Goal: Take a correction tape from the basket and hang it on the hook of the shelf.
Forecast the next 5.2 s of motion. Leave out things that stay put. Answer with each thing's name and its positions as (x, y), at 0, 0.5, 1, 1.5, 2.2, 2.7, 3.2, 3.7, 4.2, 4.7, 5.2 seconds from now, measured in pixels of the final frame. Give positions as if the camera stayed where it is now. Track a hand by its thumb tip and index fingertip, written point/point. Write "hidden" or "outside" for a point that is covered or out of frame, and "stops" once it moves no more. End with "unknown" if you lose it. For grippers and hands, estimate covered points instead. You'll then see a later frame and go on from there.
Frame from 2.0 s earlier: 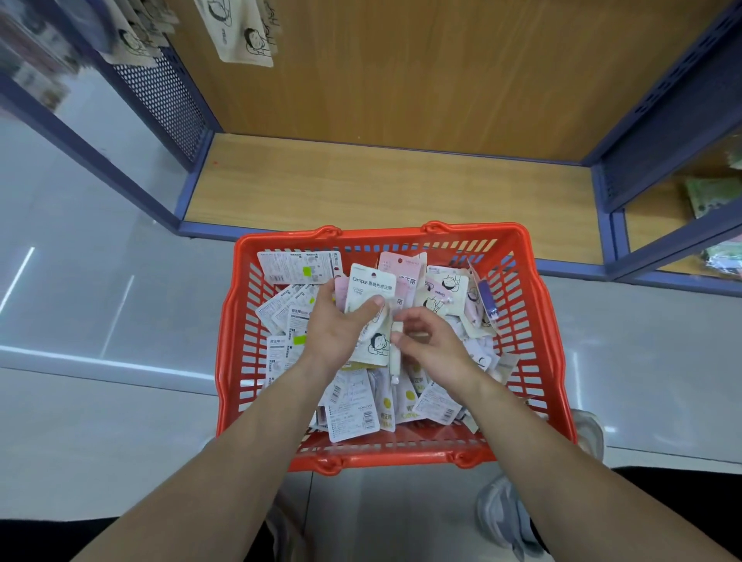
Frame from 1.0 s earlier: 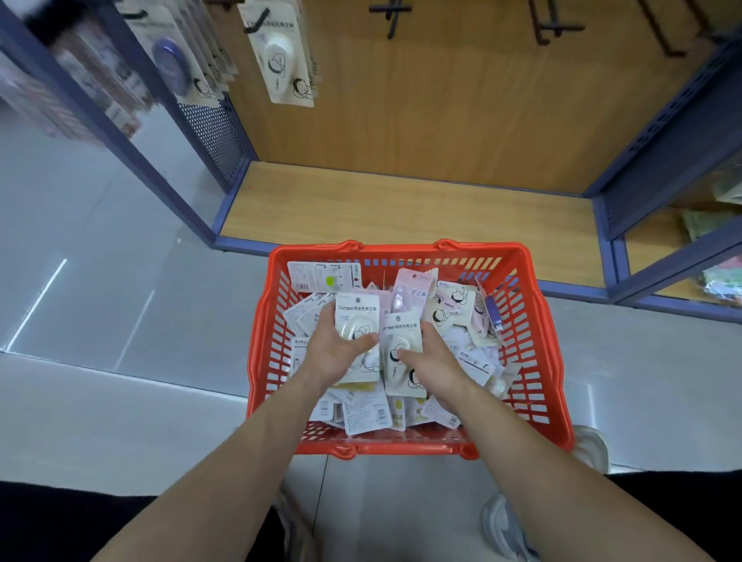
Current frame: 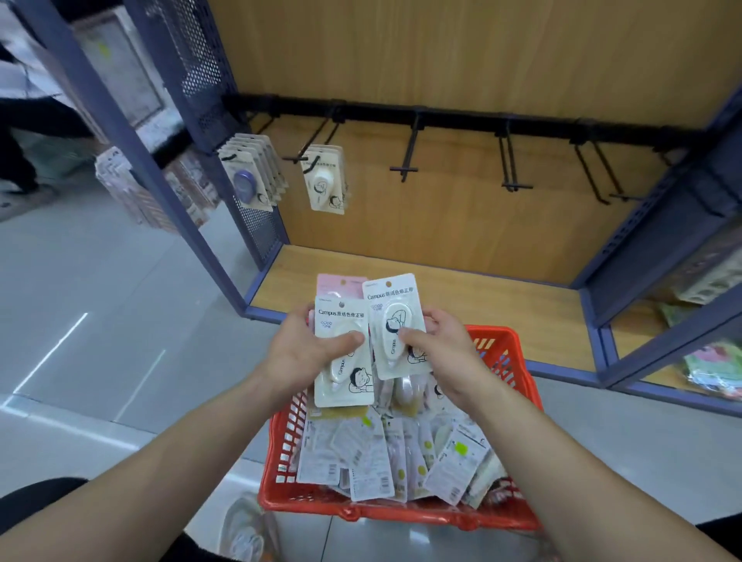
white Campus correction tape pack: (395, 326) (308, 223) (300, 201) (295, 186) (295, 186) hidden hidden hidden hidden hidden hidden
white Campus correction tape pack: (343, 351) (270, 293) (270, 295) (283, 290) (318, 262) (323, 206) (326, 202) (319, 190) stops
pink-carded correction tape pack: hidden hidden hidden hidden (263, 285) (239, 276) (239, 275) (253, 265) (340, 251) (401, 215) (406, 199)
pink-carded correction tape pack: (340, 286) (251, 231) (251, 234) (265, 233) (271, 230) (249, 226) (249, 227) (259, 217) (298, 254) (335, 260) (344, 258)
left hand: (364, 340)/(342, 313) (271, 274)/(251, 254) (267, 272)/(243, 255) (284, 270)/(259, 252) (277, 293)/(269, 254) (260, 276)/(235, 246) (253, 275)/(231, 249) (269, 265)/(249, 246) (292, 268)/(289, 255) (329, 272)/(329, 257) (335, 269)/(334, 254)
right hand: (398, 337)/(400, 317) (325, 231)/(327, 215) (317, 202)/(325, 193) (281, 294)/(290, 282) (308, 279)/(314, 278) (313, 224)/(325, 215) (317, 218)/(333, 213) (297, 260)/(294, 266) (351, 269)/(356, 267) (408, 223)/(411, 222) (406, 211)/(424, 210)

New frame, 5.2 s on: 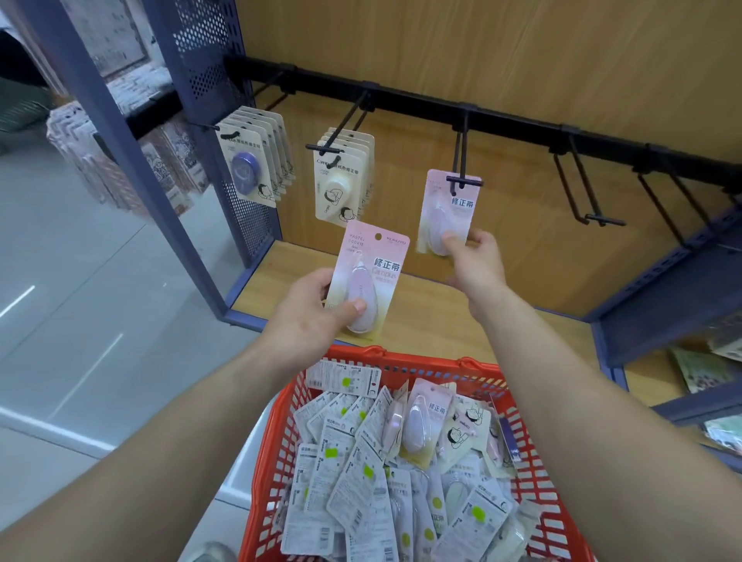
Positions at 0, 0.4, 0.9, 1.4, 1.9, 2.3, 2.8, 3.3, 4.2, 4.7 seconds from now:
pink-carded correction tape pack: (448, 214) (451, 176) (451, 176) (451, 176) hidden hidden hidden hidden hidden hidden
pink-carded correction tape pack: (365, 279) (393, 283) (442, 239) (443, 231) (446, 209) stops
pink-carded correction tape pack: (423, 421) (423, 421) (423, 421) (423, 421) (423, 421) (423, 421) (423, 421) (440, 443) (470, 434) hidden
pink Campus correction tape pack: hidden hidden hidden hidden hidden hidden hidden (412, 415) (436, 449) (396, 423)
left hand: (361, 298)/(360, 277) (391, 306)/(381, 282) (386, 298)/(376, 277) (379, 297)/(373, 282) (375, 298)/(371, 282) (396, 380)/(385, 350) (422, 466)/(398, 416) (411, 435)/(412, 424) (447, 470)/(429, 439) (419, 438)/(390, 403)
right hand: (446, 230)/(463, 229) (398, 305)/(397, 298) (450, 250)/(447, 251) (447, 247)/(449, 251) (453, 215)/(457, 222) (454, 376)/(470, 366) (452, 417)/(470, 397) (448, 414)/(448, 411) (477, 412)/(473, 418) (442, 394)/(447, 385)

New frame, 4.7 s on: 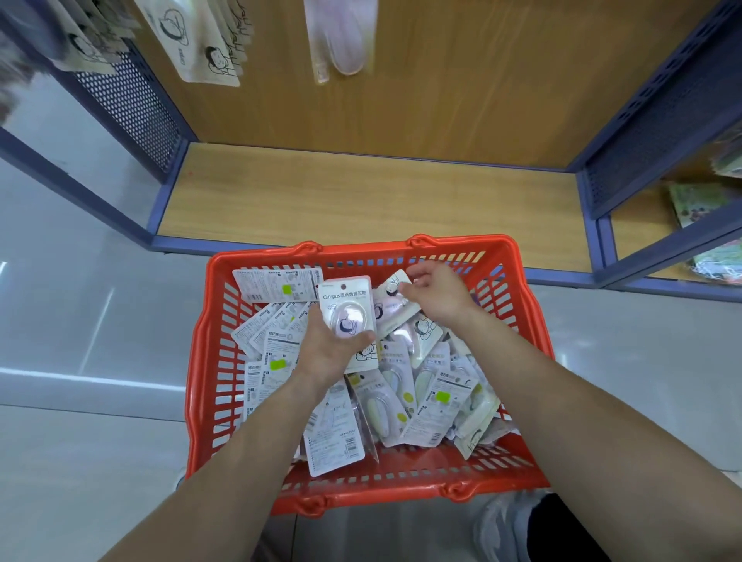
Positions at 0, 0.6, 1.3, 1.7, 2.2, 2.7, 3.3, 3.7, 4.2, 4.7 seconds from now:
pink-carded correction tape pack: hidden hidden hidden hidden hidden hidden hidden (133, 203) outside outside
pink Campus correction tape pack: (349, 322) (369, 320) (366, 312) (359, 327) (379, 324) (335, 321) (287, 296) (216, 255) outside outside
pink Campus correction tape pack: (393, 302) (411, 320) hidden hidden hidden hidden hidden hidden hidden hidden
white Campus correction tape pack: (438, 408) (438, 408) (438, 408) (427, 357) (423, 329) (371, 335) (344, 324) (390, 236) (194, 104) (151, 39)
left hand: (375, 332)/(340, 303) (385, 318)/(367, 303) (381, 312)/(367, 301) (378, 333)/(366, 315) (401, 331)/(384, 311) (353, 325)/(339, 304) (309, 297)/(295, 283) (252, 265)/(234, 237) (32, 213)/(26, 181) (9, 195)/outside
right hand: (398, 282)/(405, 271) (407, 322)/(412, 321) (448, 351)/(437, 344) (437, 331)/(440, 336) (437, 313)/(415, 297) (360, 321)/(367, 297) (328, 313)/(332, 293) (376, 203)/(389, 203) (214, 123)/(211, 87) (168, 58)/(168, 21)

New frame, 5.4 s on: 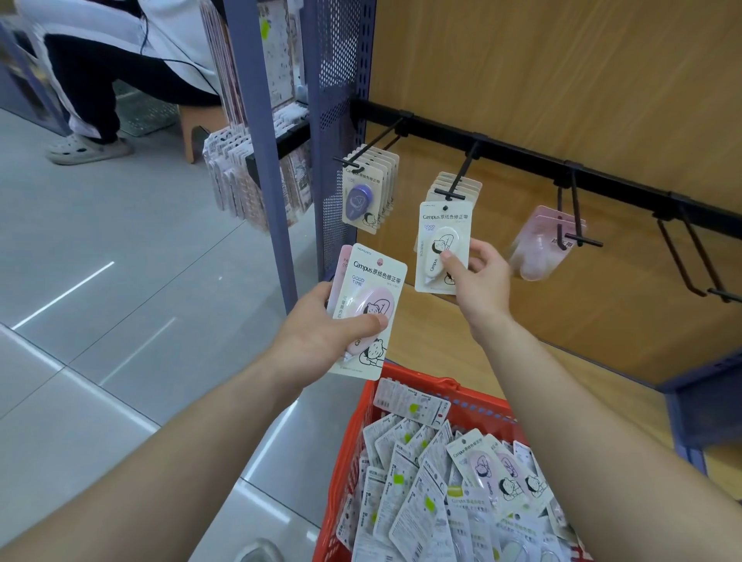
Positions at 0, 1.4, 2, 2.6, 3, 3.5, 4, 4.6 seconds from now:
pink-carded correction tape pack: (341, 276) (364, 294) (424, 311) (491, 327) (544, 341) (546, 342) (559, 351) (593, 372)
pink Campus correction tape pack: (366, 311) (456, 279) (546, 294) (619, 335) (683, 336) (681, 334) (668, 286) (668, 286)
pink Campus correction tape pack: hidden hidden (397, 286) (465, 294) (515, 302) (517, 303) (525, 313) (546, 335)
white Campus correction tape pack: (443, 247) (440, 228) stops
left hand: (385, 317)/(371, 295) (377, 289)/(363, 275) (433, 311)/(420, 291) (499, 331)/(492, 309) (557, 351)/(541, 325) (558, 349)/(545, 325) (572, 360)/(554, 332) (595, 380)/(573, 346)
right hand: (445, 251)/(455, 241) (465, 281)/(471, 278) (557, 300)/(562, 292) (622, 341)/(631, 337) (688, 346)/(688, 337) (687, 339)/(685, 332) (661, 324)/(670, 341) (607, 376)/(606, 366)

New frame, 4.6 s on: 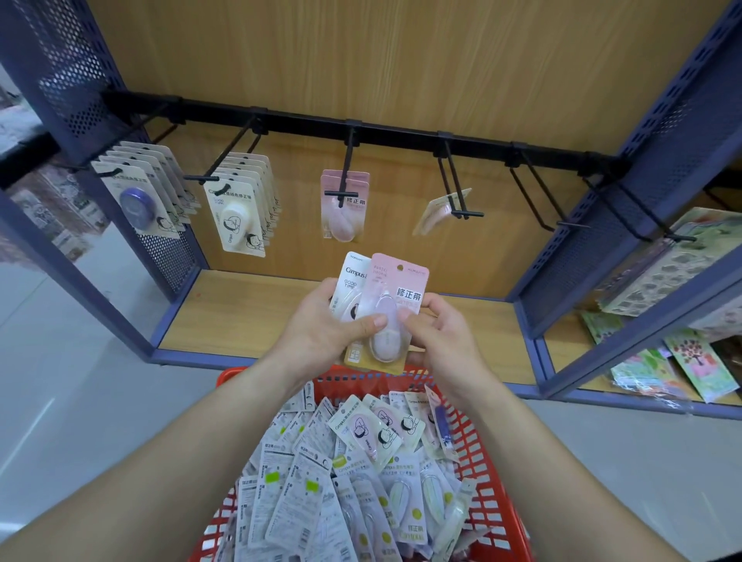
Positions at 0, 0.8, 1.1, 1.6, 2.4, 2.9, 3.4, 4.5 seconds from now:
pink-carded correction tape pack: (387, 313) (357, 247) (355, 224) (340, 221) stops
pink Campus correction tape pack: (350, 292) (262, 291) (265, 285) (310, 296) (451, 256) (444, 236) (440, 247) (440, 247)
left hand: (383, 321)/(366, 295) (270, 285)/(259, 271) (270, 290)/(257, 267) (308, 306)/(291, 278) (375, 298)/(368, 278) (373, 307)/(367, 289) (335, 470)/(320, 427) (371, 441)/(358, 441)
right hand: (393, 313)/(395, 304) (350, 256)/(355, 244) (345, 227)/(358, 220) (324, 298)/(319, 299) (464, 260)/(454, 261) (451, 239)/(452, 251) (420, 446)/(427, 426) (382, 424)/(369, 412)

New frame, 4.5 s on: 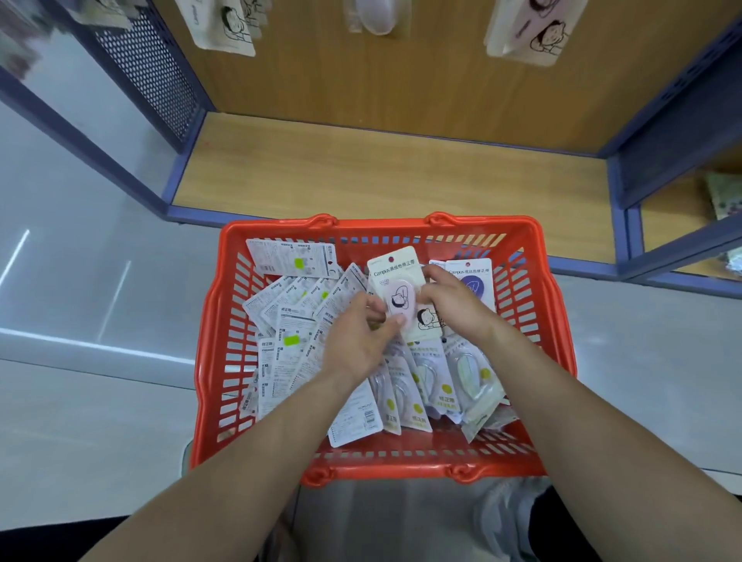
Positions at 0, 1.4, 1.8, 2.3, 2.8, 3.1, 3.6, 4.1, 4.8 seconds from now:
pink Campus correction tape pack: (403, 297) (458, 314) (441, 333) (420, 327) (400, 313) (389, 311) (384, 308) (353, 300) (48, 171)
green correction tape pack with yellow label: (431, 377) (393, 322) (385, 325) (377, 309) (371, 288) (358, 284) (354, 277) (323, 237) outside
purple Campus correction tape pack: (472, 286) (472, 286) (472, 286) (472, 286) (472, 286) (478, 291) (461, 302) (470, 299) (108, 47)
left hand: (403, 313)/(387, 312) (389, 283)/(379, 273) (382, 281)/(368, 275) (391, 310)/(381, 286) (414, 301)/(385, 273) (399, 301)/(377, 279) (405, 294)/(366, 271) (385, 290)/(346, 233) (54, 132)/(36, 85)
right hand: (417, 295)/(402, 281) (460, 294)/(466, 304) (435, 310)/(433, 318) (423, 316)/(412, 307) (438, 293)/(425, 289) (480, 300)/(480, 283) (436, 329)/(479, 285) (447, 280)/(452, 267) (272, 118)/(269, 95)

